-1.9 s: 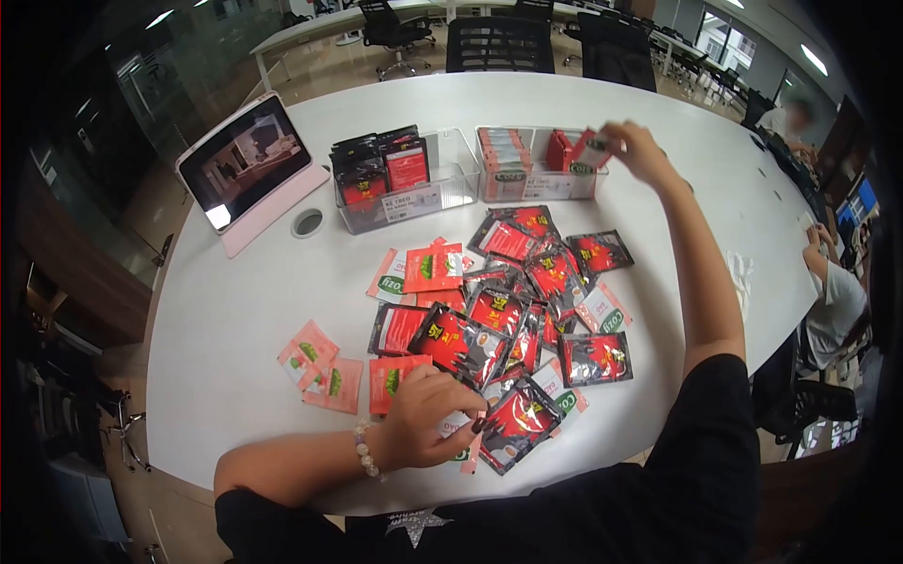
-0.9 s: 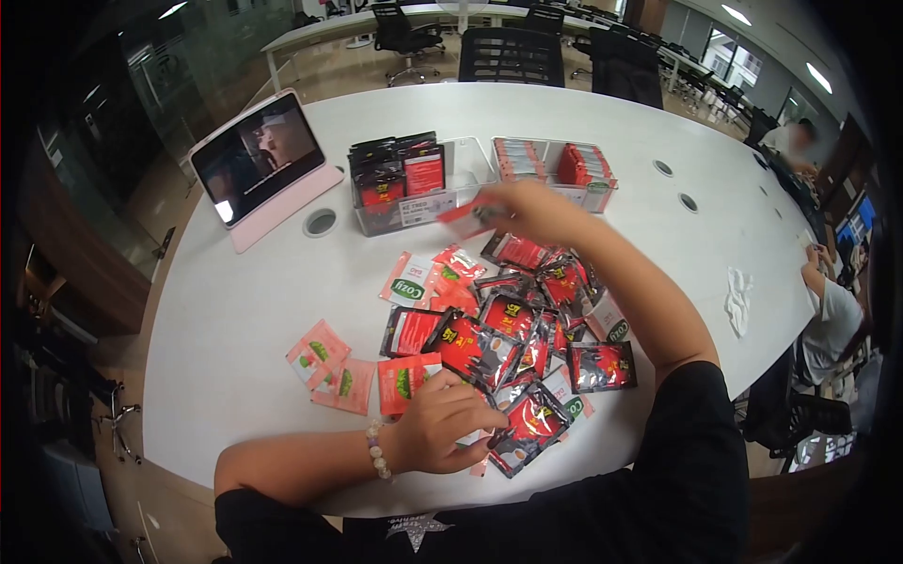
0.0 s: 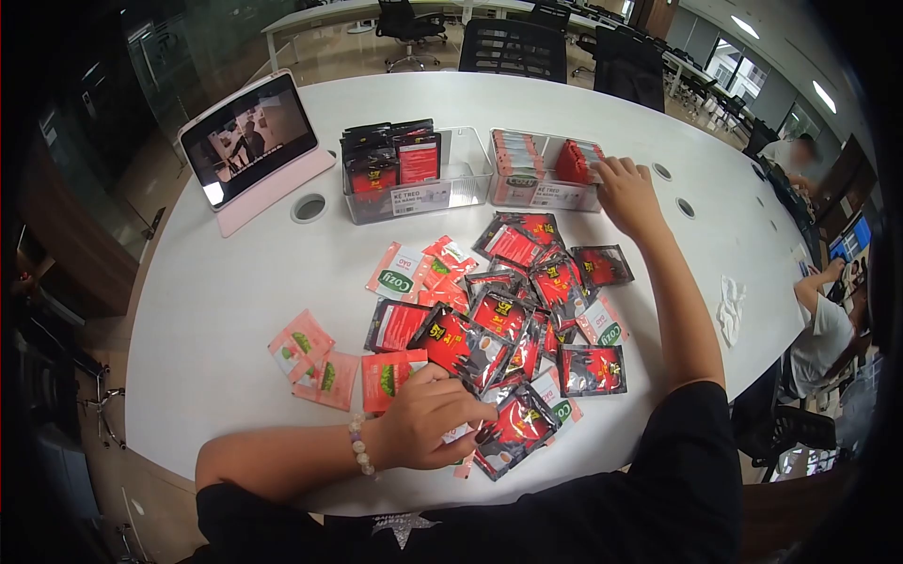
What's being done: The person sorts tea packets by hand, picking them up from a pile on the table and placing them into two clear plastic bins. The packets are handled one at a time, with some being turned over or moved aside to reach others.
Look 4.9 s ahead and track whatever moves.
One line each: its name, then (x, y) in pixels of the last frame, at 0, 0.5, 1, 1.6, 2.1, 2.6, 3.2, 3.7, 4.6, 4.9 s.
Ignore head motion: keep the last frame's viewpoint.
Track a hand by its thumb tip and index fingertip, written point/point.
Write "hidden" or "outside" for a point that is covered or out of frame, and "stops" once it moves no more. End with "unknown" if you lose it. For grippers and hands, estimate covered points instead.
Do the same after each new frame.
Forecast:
black and red packet: (509, 244) (509, 241) (447, 365) (450, 185) (408, 158) (414, 163) (414, 163) hidden hidden hidden
black and red packet: (398, 327) (398, 327) (398, 327) (398, 327) (398, 327) (398, 327) (395, 310) (419, 161) (393, 175) hidden
black and red packet: (460, 345) (460, 345) (460, 345) (460, 345) (460, 345) (460, 345) (460, 345) (460, 345) (449, 258) (426, 155)
left hand: (475, 430)/(487, 419) (474, 435)/(491, 424) (448, 387)/(468, 365) (454, 393)/(439, 320) (466, 422)/(463, 353) (474, 438)/(482, 381) (480, 491)/(503, 483) (482, 486)/(497, 473) (487, 487)/(514, 480) (483, 499)/(512, 493)
right hand: (602, 181)/(598, 169) (507, 234)/(506, 213) (496, 393)/(497, 392) (480, 202)/(478, 180) (414, 168)/(402, 152) (403, 302)/(392, 264) (412, 300)/(416, 289) (436, 172)/(439, 163) (465, 236)/(459, 224) (443, 137)/(446, 130)

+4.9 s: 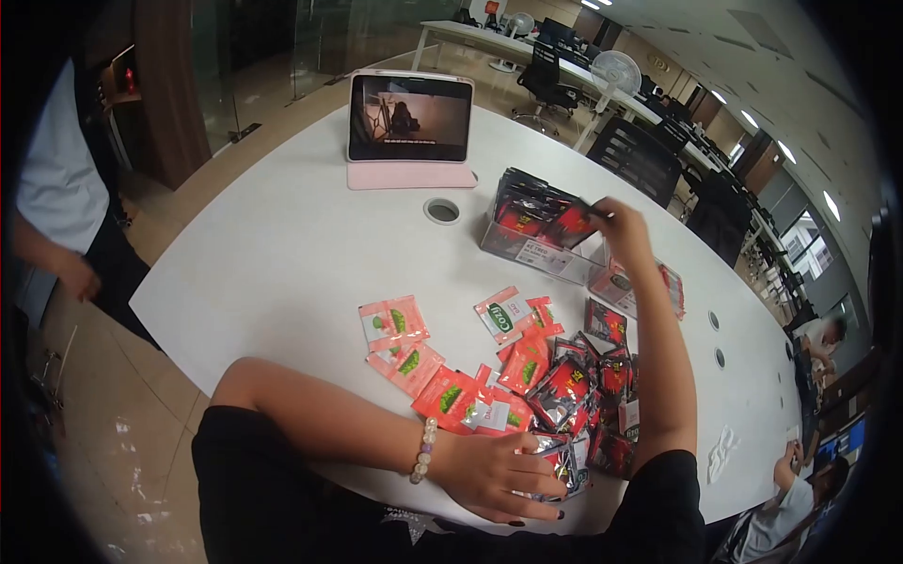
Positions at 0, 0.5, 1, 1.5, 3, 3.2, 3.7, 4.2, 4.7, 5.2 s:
black and red packet: (607, 323) (607, 323) (607, 323) (607, 323) (607, 323) (607, 323) (604, 322) (651, 304) (569, 245) (562, 253)
left hand: (516, 518)/(556, 515) (529, 522)/(559, 513) (549, 512)/(568, 507) (531, 510)/(564, 503) (494, 188)/(510, 160) (552, 260)/(576, 243) (565, 284)/(584, 275) (602, 206)/(638, 158) (472, 248)/outside (109, 391)/(79, 124)
right hand: (592, 220)/(595, 215) (603, 273)/(607, 255) (630, 299)/(634, 288) (630, 300)/(635, 290) (674, 281)/(722, 237) (685, 274)/(714, 243) (605, 341)/(615, 323) (649, 313)/(657, 292) (585, 240)/(569, 227) (590, 319)/(594, 295)

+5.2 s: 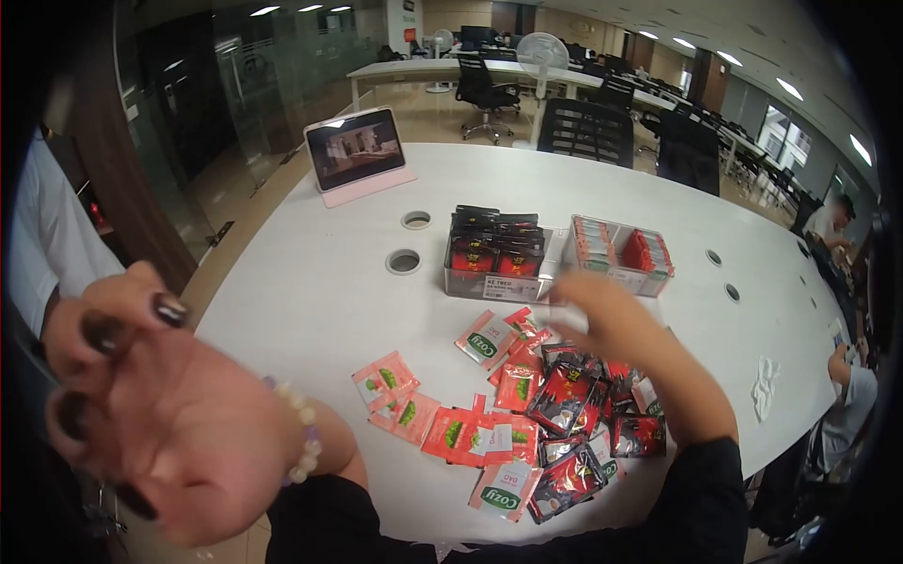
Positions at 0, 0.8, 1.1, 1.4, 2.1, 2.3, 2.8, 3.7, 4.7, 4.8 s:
black and red packet: (564, 392) (564, 392) (564, 377) (563, 361) (511, 262) (521, 266) (521, 266) (521, 266) hidden hidden
black and red packet: hidden hidden hidden (590, 407) (590, 407) (590, 407) (599, 403) (556, 249) (550, 243) (550, 243)
left hand: (146, 476)/(86, 365) (593, 537)/(632, 516) (601, 520)/(654, 485) (534, 381)/(551, 338) (490, 278)/(500, 255) (492, 279)/(503, 252) (514, 479)/(542, 467) (487, 518)/(527, 492) (495, 511)/(524, 488) (497, 507)/(527, 485)
right hand: (548, 326)/(543, 302) (517, 510)/(493, 503) (568, 434)/(545, 410) (572, 359)/(570, 327) (523, 276)/(521, 259) (578, 314)/(585, 277) (604, 386)/(596, 357) (550, 241)/(545, 225) (586, 380)/(579, 335) (580, 392)/(577, 345)

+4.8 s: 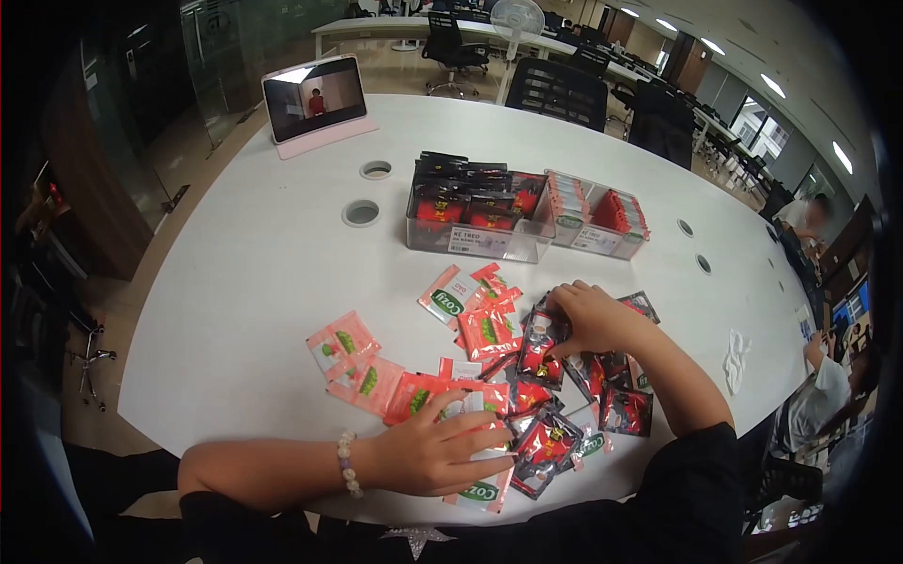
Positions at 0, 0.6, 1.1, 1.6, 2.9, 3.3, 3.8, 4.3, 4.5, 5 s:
black and red packet: (543, 347) (526, 199) (523, 197) (517, 190) hidden hidden hidden hidden hidden hidden
black and red packet: (553, 317) (553, 317) (553, 317) (553, 317) (534, 194) (529, 197) stops
black and red packet: (638, 309) (638, 309) (638, 309) (638, 309) (638, 309) (638, 309) (638, 309) (638, 309) (612, 304) (593, 297)
left hand: (475, 486)/(507, 462) (471, 485)/(510, 467) (474, 479)/(502, 462) (472, 478)/(507, 460) (477, 476)/(508, 460) (475, 480)/(505, 463) (481, 471)/(505, 461) (485, 461)/(514, 453) (484, 461)/(511, 455) (476, 465)/(501, 462)
right hand: (556, 357)/(551, 306) (528, 203)/(522, 184) (519, 207)/(512, 156) (533, 185)/(534, 138) (543, 197)/(540, 178) (524, 208)/(517, 172) (577, 237)/(574, 179) (604, 342)/(611, 299) (607, 327)/(613, 288) (591, 310)/(590, 266)

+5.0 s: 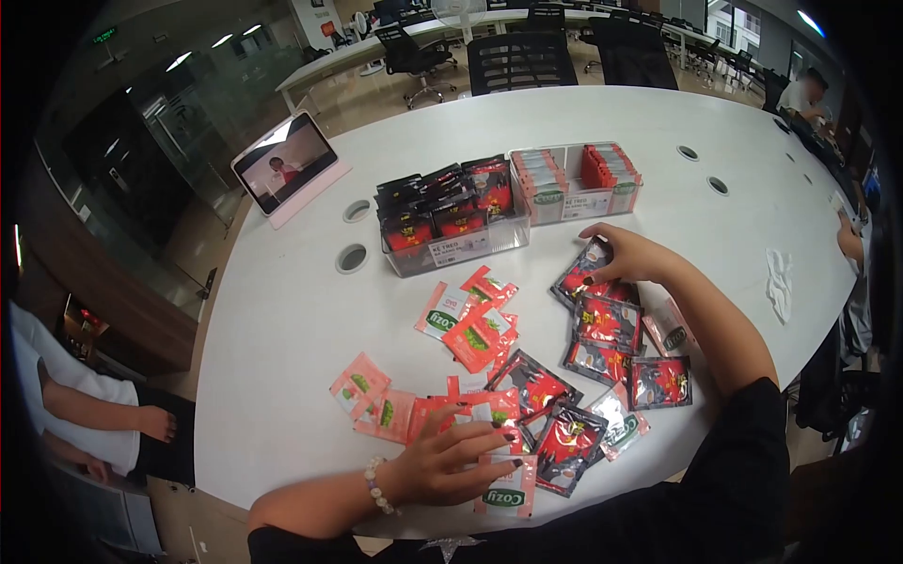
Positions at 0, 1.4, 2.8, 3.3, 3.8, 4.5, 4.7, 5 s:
pink Cozy tea packet: (483, 283) hidden (615, 174) hidden hidden hidden hidden hidden
pink Cozy tea packet: (444, 312) (444, 312) (444, 312) (444, 312) (441, 316) (509, 173) (554, 174) (553, 170)
right hand: (593, 283)/(583, 236) (481, 340)/(463, 315) (622, 176)/(632, 175) (487, 326)/(474, 297) (474, 321)/(436, 312) (530, 169)/(524, 158) (577, 174)/(574, 164) (576, 170)/(575, 164)

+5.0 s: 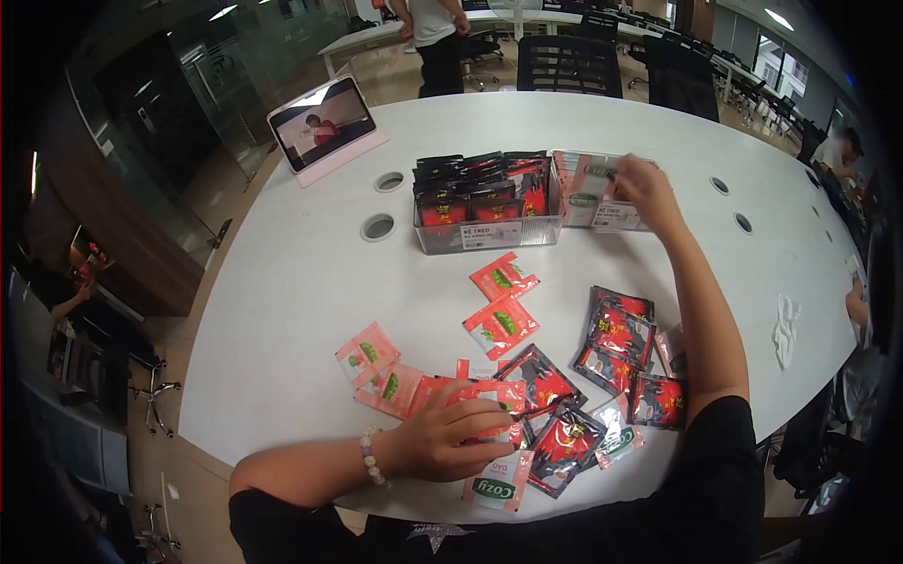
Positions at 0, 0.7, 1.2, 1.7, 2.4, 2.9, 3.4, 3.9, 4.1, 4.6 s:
pink Cozy tea packet: (672, 352) (672, 352) (671, 346) (684, 199) (612, 151) (602, 172) stops
pink Cozy tea packet: (498, 478) (498, 478) (498, 478) (498, 478) (498, 478) (498, 478) (513, 402) (512, 394) (514, 354) (465, 430)
black and red packet: (564, 447) (564, 447) (564, 447) (564, 447) (564, 447) (564, 447) (576, 360) (566, 369) stops
black and red packet: (538, 382) (538, 382) (538, 382) (538, 382) (538, 382) (538, 382) (545, 322) (544, 312) stops
pink Cozy tea packet: (615, 431) (615, 431) (615, 431) (615, 431) (615, 431) (615, 431) (627, 372) (612, 386) stops
left hand: (488, 456)/(507, 450) (485, 453)/(508, 450) (490, 451)/(507, 451) (491, 455)/(506, 451) (489, 455)/(506, 454) (487, 451)/(503, 448) (440, 400)/(450, 385) (464, 465)/(472, 471) (462, 462)/(472, 463) (482, 441)/(476, 416)
right hand: (616, 181)/(616, 175) (612, 177)/(612, 165) (673, 370)/(687, 337) (690, 203)/(694, 181) (606, 164)/(595, 142) (614, 341)/(597, 303) (551, 442)/(522, 418) (511, 407)/(498, 356) (532, 379)/(511, 333) (488, 435)/(489, 416)

